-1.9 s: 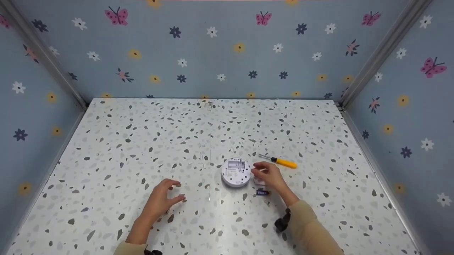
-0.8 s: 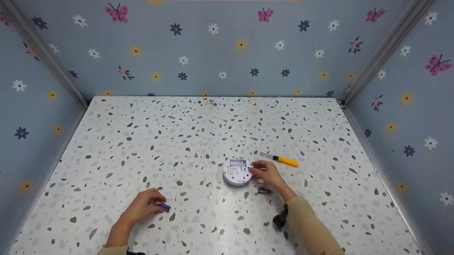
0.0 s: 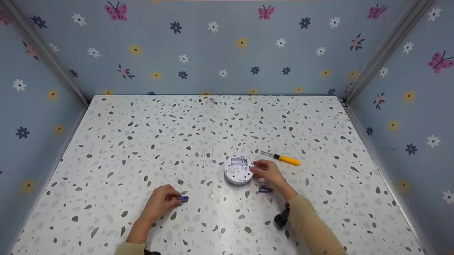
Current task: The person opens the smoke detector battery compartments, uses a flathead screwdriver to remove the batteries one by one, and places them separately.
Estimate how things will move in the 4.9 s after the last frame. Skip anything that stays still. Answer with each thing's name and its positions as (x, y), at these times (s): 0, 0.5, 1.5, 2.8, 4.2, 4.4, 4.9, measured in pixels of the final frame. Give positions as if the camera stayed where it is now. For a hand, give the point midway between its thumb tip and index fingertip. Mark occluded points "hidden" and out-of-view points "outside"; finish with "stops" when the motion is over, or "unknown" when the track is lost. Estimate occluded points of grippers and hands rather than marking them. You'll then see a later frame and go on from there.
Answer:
purple and yellow battery: (181, 199) (198, 195) (228, 199) (257, 202) (262, 202) stops
left hand: (178, 196) (195, 193) (224, 197) (253, 199) (251, 193) (247, 191) (238, 183)
right hand: (246, 163) (246, 163) (246, 163) (255, 161) (262, 168) (262, 170) (263, 172)

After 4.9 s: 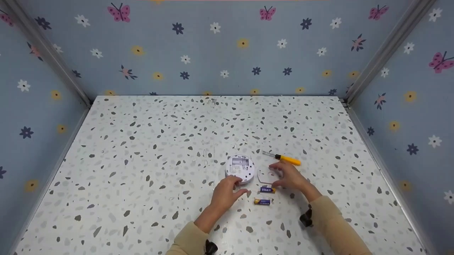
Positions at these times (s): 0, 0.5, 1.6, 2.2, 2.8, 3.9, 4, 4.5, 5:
white smoke detector back cover: (268, 176) (268, 176) (268, 173) (267, 169) (261, 167) (255, 167) (254, 167) (247, 165) (241, 165)
left hand: (239, 183) (227, 174) (231, 170) (232, 167) (230, 167) (222, 165) (222, 164) (222, 165) (222, 168)
right hand: (265, 172) (266, 172) (265, 170) (262, 166) (257, 166) (251, 165) (250, 165) (244, 164) (238, 163)

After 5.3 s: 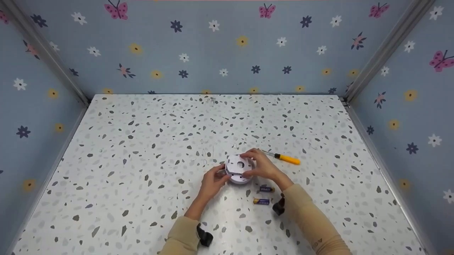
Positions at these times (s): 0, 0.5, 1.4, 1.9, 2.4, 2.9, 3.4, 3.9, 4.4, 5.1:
left hand: (223, 167) (224, 166) (223, 164) (222, 162) (223, 162) (224, 164) (224, 164) (224, 165) (222, 164) (222, 157)
right hand: (236, 162) (235, 164) (238, 157) (242, 152) (243, 155) (243, 157) (244, 157) (243, 157) (243, 157) (243, 154)

